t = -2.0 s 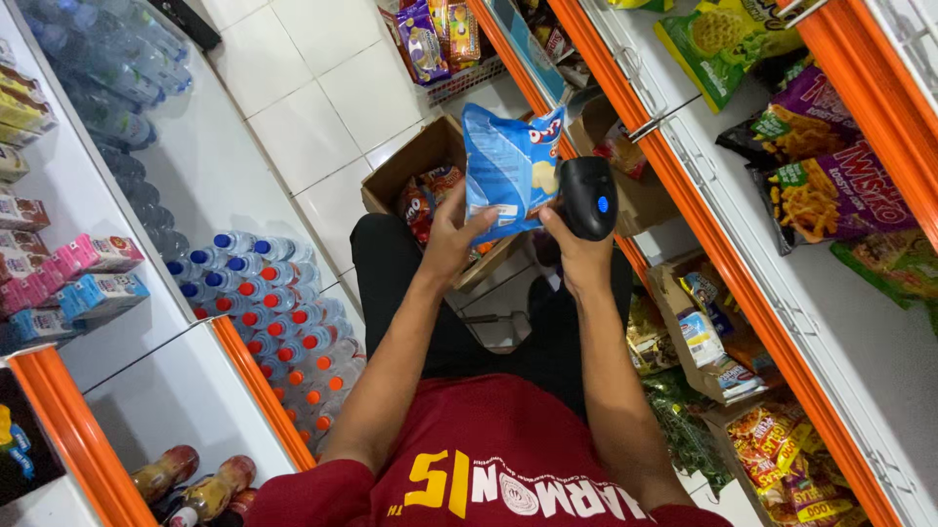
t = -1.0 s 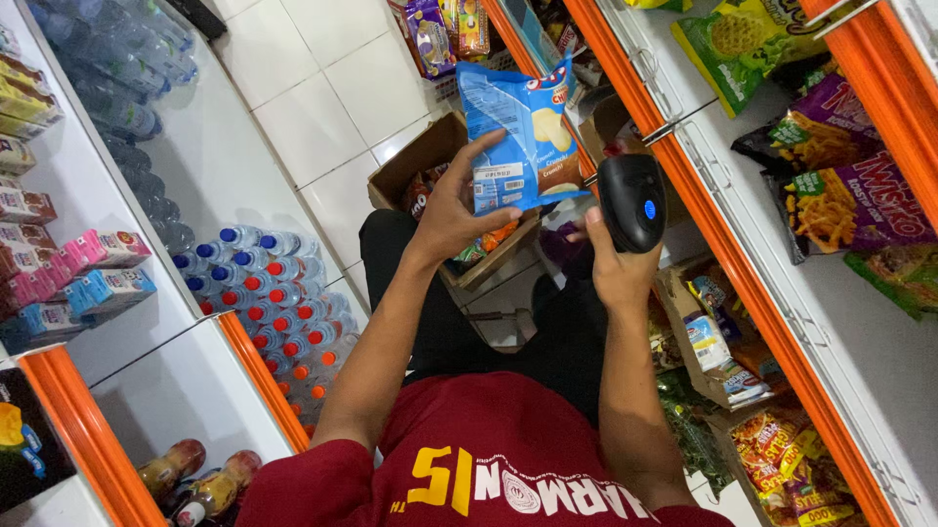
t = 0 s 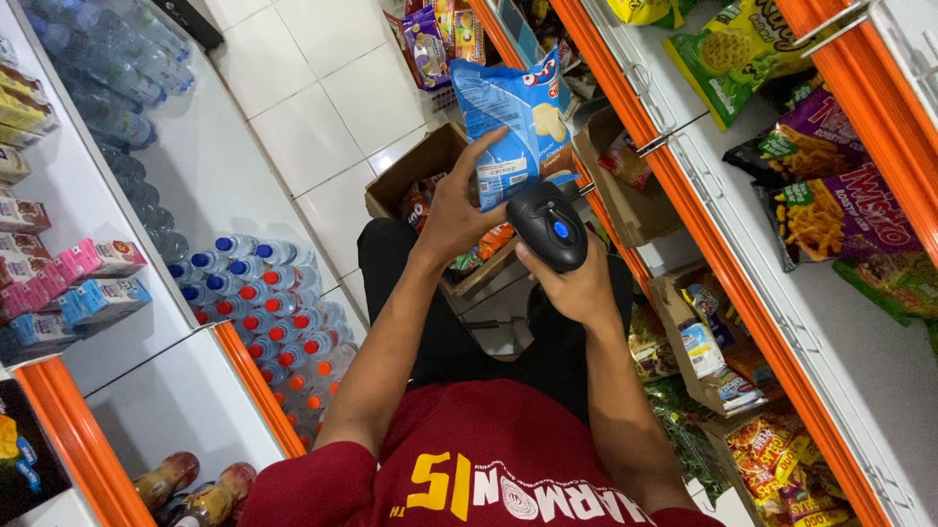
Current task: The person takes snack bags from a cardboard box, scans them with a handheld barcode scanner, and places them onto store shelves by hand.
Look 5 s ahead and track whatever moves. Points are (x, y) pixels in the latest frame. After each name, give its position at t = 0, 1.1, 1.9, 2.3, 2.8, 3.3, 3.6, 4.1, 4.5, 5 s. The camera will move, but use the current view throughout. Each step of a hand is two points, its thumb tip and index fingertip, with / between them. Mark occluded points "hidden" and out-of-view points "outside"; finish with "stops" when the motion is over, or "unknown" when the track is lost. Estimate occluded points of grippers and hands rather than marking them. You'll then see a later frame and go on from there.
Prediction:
black handheld barcode scanner: (547, 227) (621, 164) (773, 54) outside outside outside (562, 156) (500, 254) (507, 260) (509, 259)
blue Oops chips bag: (514, 129) (595, 103) outside outside outside outside outside hidden hidden hidden
left hand: (529, 205)/(504, 131) (571, 178)/(559, 98) outside outside outside outside (484, 125)/(487, 116) (450, 248)/(435, 243) (450, 250)/(433, 237) (471, 242)/(464, 226)
right hand: (519, 249)/(526, 240) (576, 177)/(601, 150) (693, 102)/(726, 63) outside outside outside (538, 189)/(549, 171) (488, 266)/(495, 257) (494, 271)/(494, 265) (498, 266)/(499, 258)

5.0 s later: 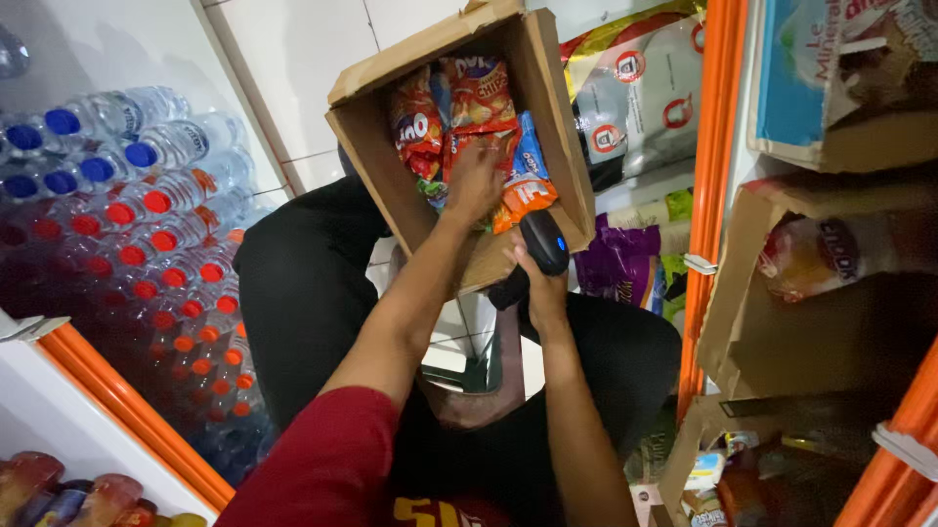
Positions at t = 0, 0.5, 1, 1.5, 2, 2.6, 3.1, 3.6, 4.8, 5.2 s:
black handheld barcode scanner: (541, 246) (542, 254) (545, 256) (564, 257) (656, 298) (645, 523) outside outside outside outside
blue Oops chips bag: (528, 151) (528, 151) (519, 151) (524, 163) (518, 316) outside outside outside hidden hidden
left hand: (498, 169)/(500, 140) (518, 163)/(531, 142) (516, 169)/(515, 167) (516, 166)/(512, 159) (492, 253)/(480, 244) outside/(429, 436) outside/(496, 494) outside outside outside
right hand: (520, 253)/(527, 232) (520, 259)/(525, 241) (521, 262)/(525, 243) (545, 258)/(537, 243) (612, 295)/(643, 267) (575, 504)/(659, 473) outside outside outside outside

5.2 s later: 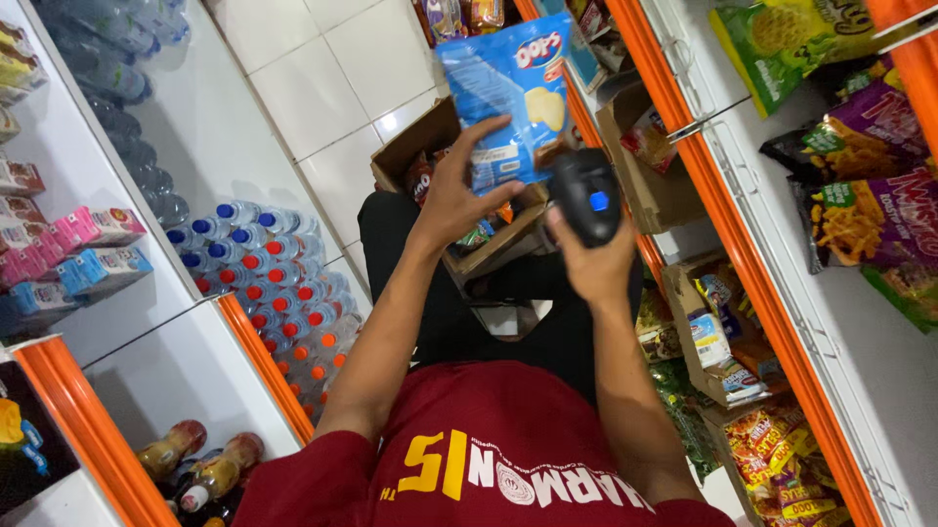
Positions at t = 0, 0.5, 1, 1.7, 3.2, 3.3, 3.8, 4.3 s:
black handheld barcode scanner: (585, 196) (626, 152) (716, 91) outside (730, 41) (624, 99) (506, 225) (513, 235)
blue Oops chips bag: (511, 102) (555, 109) (641, 5) outside outside stops
left hand: (522, 189)/(506, 121) (527, 176)/(518, 127) (583, 78)/(594, 25) outside outside (535, 41)/outside (454, 220)/(432, 207) (464, 233)/(456, 228)
right hand: (553, 214)/(572, 202) (560, 163)/(568, 154) (661, 124)/(679, 81) outside (665, 62)/(692, 31) (586, 126)/(606, 100) (495, 238)/(499, 238) (499, 243)/(502, 239)

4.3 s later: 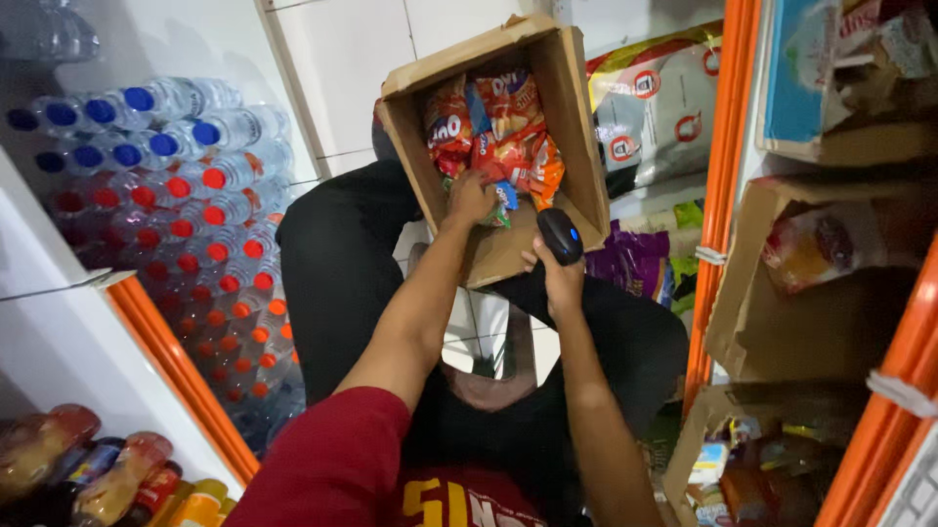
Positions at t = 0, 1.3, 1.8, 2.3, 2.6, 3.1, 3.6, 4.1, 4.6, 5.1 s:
black handheld barcode scanner: (558, 237) (630, 234) (636, 313) (696, 409) (728, 436) (735, 442) (738, 434) (788, 500) outside outside
blue Oops chips bag: hidden (523, 180) (536, 325) (601, 393) (638, 436) (631, 430) (631, 419) (665, 476) (709, 455) (734, 423)
left hand: (498, 184)/(490, 169) (497, 168)/(507, 177) (477, 293)/(501, 268) (583, 429)/(588, 326) (600, 476)/(615, 365) (594, 432)/(599, 363) (596, 425)/(594, 364) (605, 470)/(616, 405) (626, 446)/(643, 378) (648, 412)/(659, 376)
right hand: (536, 242)/(542, 232) (595, 245)/(605, 236) (557, 335)/(589, 304) (612, 409)/(635, 391) (640, 428)/(675, 405) (640, 440)/(674, 408) (640, 427)/(681, 395) (655, 496)/(734, 436) (770, 518)/(803, 491) outside/(620, 514)

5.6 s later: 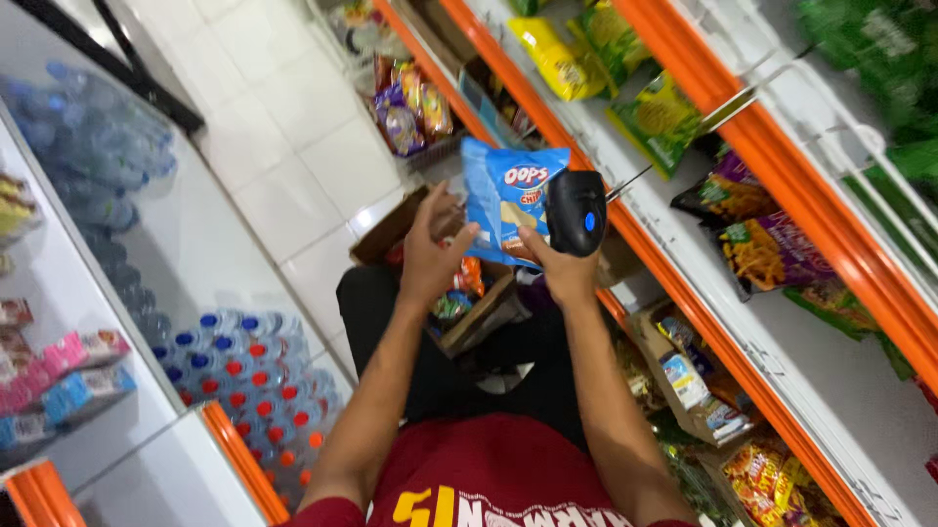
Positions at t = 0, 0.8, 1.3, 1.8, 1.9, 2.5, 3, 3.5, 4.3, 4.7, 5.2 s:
black handheld barcode scanner: (576, 212) (699, 162) (771, 166) outside outside outside outside (479, 254) (485, 296) stops
blue Oops chips bag: (511, 202) (660, 64) (739, 59) outside outside outside outside hidden hidden hidden hidden
left hand: (474, 230)/(446, 188) outside outside outside outside outside outside (407, 275)/(404, 273) (438, 294)/(423, 289) (438, 301)/(431, 297) (453, 313)/(453, 307)
right hand: (518, 239)/(539, 206) (634, 189)/(665, 147) (698, 185)/(730, 151) (783, 19)/outside outside outside (687, 13)/outside (464, 270)/(467, 263) (477, 303)/(478, 302) stops

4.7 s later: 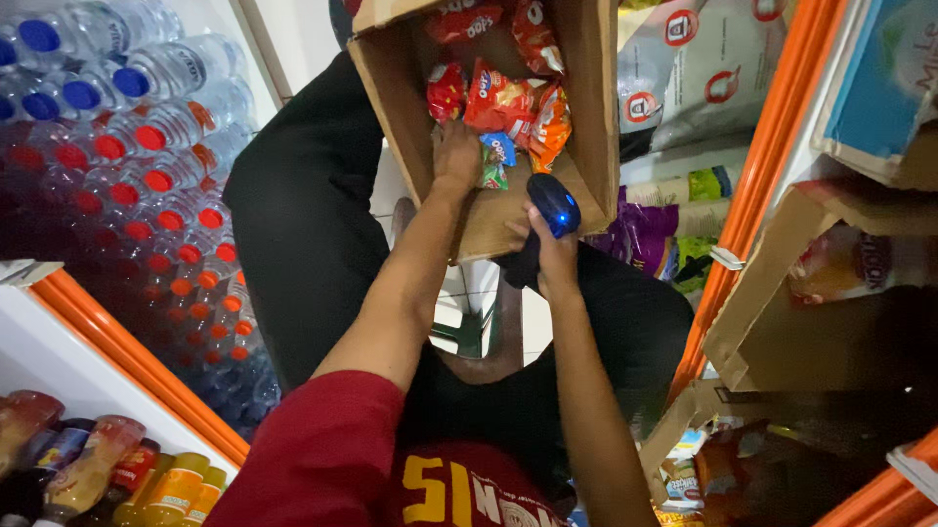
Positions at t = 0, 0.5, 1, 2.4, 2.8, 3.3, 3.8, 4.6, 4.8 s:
black handheld barcode scanner: (551, 208) (546, 216) (546, 221) (544, 220) (583, 225) (608, 316) (629, 471) outside outside
blue Oops chips bag: (498, 148) (498, 148) (488, 148) (481, 145) (510, 156) (475, 374) outside outside outside
left hand: (477, 145)/(470, 130) (487, 170)/(492, 158) (485, 168)/(482, 150) (492, 178)/(490, 171) (506, 151)/(497, 155) (470, 253)/(453, 251) (485, 402)/(494, 327) (357, 479)/(495, 442) (403, 461)/(475, 356)
right hand: (534, 213)/(536, 200) (529, 221)/(533, 208) (528, 225)/(527, 215) (529, 229)/(530, 220) (559, 234)/(557, 224) (542, 312)/(572, 298) (547, 449)/(606, 435) outside/(597, 495) (535, 520)/(593, 489)

